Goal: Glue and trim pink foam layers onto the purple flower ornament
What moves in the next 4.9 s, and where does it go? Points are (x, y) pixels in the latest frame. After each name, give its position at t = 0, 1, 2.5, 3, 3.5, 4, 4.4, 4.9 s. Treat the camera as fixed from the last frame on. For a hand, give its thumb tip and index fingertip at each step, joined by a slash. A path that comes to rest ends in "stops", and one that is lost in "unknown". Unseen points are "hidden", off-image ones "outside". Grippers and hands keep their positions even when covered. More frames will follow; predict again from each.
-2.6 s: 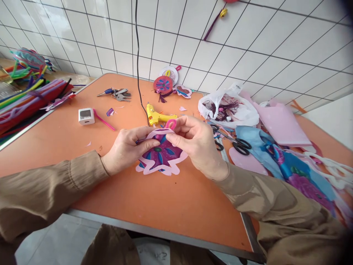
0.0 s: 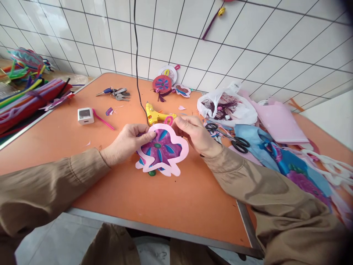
purple flower ornament: (158, 148) (151, 148) (155, 142) (155, 140) (156, 149) (155, 145) (156, 147) (154, 150)
pink foam flower outline: (163, 149) (154, 148) (156, 144) (158, 142) (157, 150) (156, 146) (158, 149) (154, 152)
left hand: (162, 133)/(152, 143) (156, 127)/(146, 139) (155, 128)/(142, 139) (152, 125)/(139, 136) (161, 138)/(156, 142) (157, 133)/(155, 138) (160, 138)/(155, 143) (159, 137)/(151, 143)
right hand: (172, 116)/(173, 135) (159, 136)/(167, 143) (171, 121)/(169, 130) (169, 122)/(170, 132) (161, 135)/(164, 130) (167, 132)/(163, 133) (163, 133)/(166, 138) (160, 136)/(164, 144)

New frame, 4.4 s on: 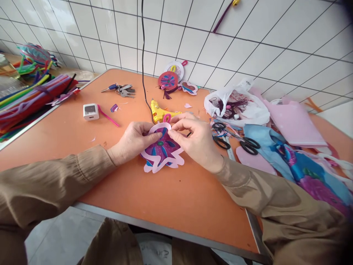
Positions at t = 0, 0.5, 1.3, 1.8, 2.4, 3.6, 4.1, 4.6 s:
purple flower ornament: (161, 145) (159, 147) (160, 147) (163, 146) (162, 154) stops
pink foam flower outline: (163, 146) (159, 149) (164, 151) (166, 148) (162, 155) (161, 158) (158, 159) (156, 159)
left hand: (165, 135)/(160, 140) (164, 134)/(156, 141) (169, 137)/(160, 143) (165, 128)/(162, 128) (168, 138)/(164, 145) (159, 141)/(156, 148) stops
right hand: (168, 130)/(172, 136) (166, 134)/(170, 142) (166, 139)/(175, 131) (171, 134)/(171, 133) (170, 133)/(165, 137) (166, 136)/(170, 145) (166, 137)/(174, 145) (166, 136)/(174, 143)

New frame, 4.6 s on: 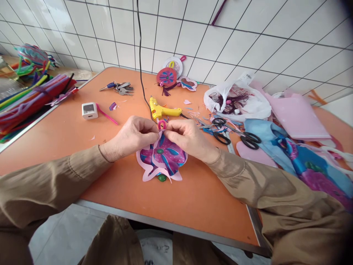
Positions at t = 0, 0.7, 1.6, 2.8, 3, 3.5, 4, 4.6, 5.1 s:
purple flower ornament: (162, 152) (162, 151) (163, 151) (160, 150) (159, 150) (160, 146) (159, 147) (155, 144) (160, 146)
pink foam flower outline: (155, 155) (150, 156) (149, 155) (152, 155) (156, 156) (158, 153) (155, 158) (155, 162) (161, 148)
left hand: (158, 138)/(155, 144) (155, 134)/(153, 140) (152, 133)/(148, 137) (157, 132)/(149, 141) (157, 116)/(152, 135) (160, 124)/(151, 136) (156, 131)/(153, 135) (154, 129)/(154, 133) (157, 130)/(157, 134)
right hand: (164, 133)/(173, 140) (165, 131)/(172, 139) (164, 131)/(167, 136) (160, 130)/(164, 136) (160, 128)/(164, 136) (164, 125)/(168, 134) (168, 122)/(172, 131) (163, 143)/(169, 149) (166, 127)/(175, 137)

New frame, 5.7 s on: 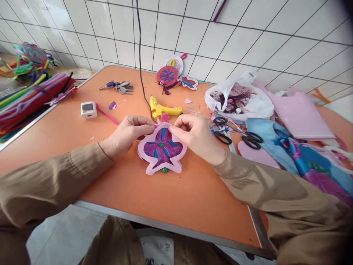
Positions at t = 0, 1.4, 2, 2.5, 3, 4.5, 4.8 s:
purple flower ornament: (161, 146) (161, 147) (160, 148) (160, 148) (161, 148) (159, 153) (160, 156)
pink foam flower outline: (163, 148) (162, 150) (161, 150) (162, 150) (162, 151) (160, 156) (162, 160)
left hand: (158, 131)/(158, 132) (168, 135)/(163, 134) (164, 132)/(157, 137) (163, 132)/(158, 136) (163, 133)/(158, 137) (164, 135)/(157, 141) (166, 134)/(157, 144)
right hand: (167, 126)/(178, 135) (168, 128)/(172, 134) (171, 122)/(174, 133) (162, 128)/(172, 137) (159, 127)/(171, 137) (159, 132)/(168, 139) (161, 133)/(172, 141)

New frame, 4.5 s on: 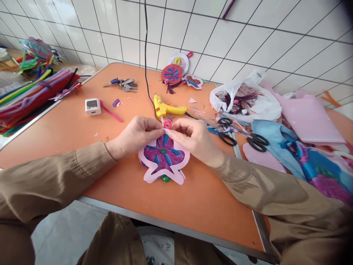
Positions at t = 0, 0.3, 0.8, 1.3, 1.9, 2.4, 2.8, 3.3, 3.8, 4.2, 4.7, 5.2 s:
purple flower ornament: (163, 152) (164, 155) (164, 152) (164, 150) (164, 146) (166, 148) (167, 148) (168, 143) (170, 138) (172, 132) (178, 124) (175, 124)
pink foam flower outline: (164, 155) (166, 159) (165, 155) (165, 153) (166, 148) (167, 150) (167, 151) (169, 145) (170, 140) (172, 132) (178, 123) (175, 123)
left hand: (169, 134)/(161, 140) (170, 133)/(161, 142) (169, 132)/(163, 137) (168, 116)/(156, 139) (169, 127)/(156, 138) (169, 129)/(158, 139) (170, 128)/(158, 141) (166, 118)/(165, 128) (163, 112)/(164, 123) (161, 109)/(165, 121) (170, 125)/(163, 131) (169, 128)/(160, 131)
right hand: (163, 131)/(172, 138) (165, 132)/(176, 140) (165, 130)/(175, 137) (168, 130)/(175, 138) (168, 124)/(175, 135) (170, 124)/(181, 132) (170, 126)/(175, 133) (176, 121)/(178, 125) (178, 118)/(183, 124) (185, 112)/(189, 120) (191, 106)/(195, 113) (186, 108)/(189, 116)

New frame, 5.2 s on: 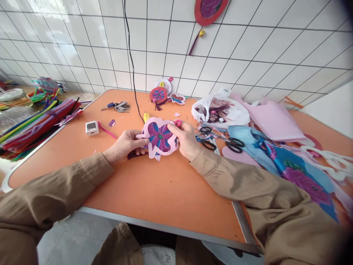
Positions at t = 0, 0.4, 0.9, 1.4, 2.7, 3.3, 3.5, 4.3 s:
purple flower ornament: (160, 138) (160, 137) (160, 139) (158, 142) (158, 147) (157, 143) (157, 143) (161, 148)
pink foam flower outline: (160, 137) (160, 137) (160, 140) (158, 143) (159, 148) (159, 145) (159, 144) (162, 149)
left hand: (154, 141)/(150, 144) (142, 124)/(149, 142) (147, 139)/(149, 144) (146, 130)/(146, 147) (145, 129)/(144, 146) (143, 128)/(146, 142) (147, 131)/(152, 142) (154, 131)/(156, 144)
right hand: (166, 124)/(172, 130) (167, 124)/(173, 130) (166, 125)/(170, 130) (163, 129)/(168, 133) (164, 134)/(163, 141) (163, 131)/(163, 137) (163, 130)/(163, 136) (163, 130)/(163, 131)

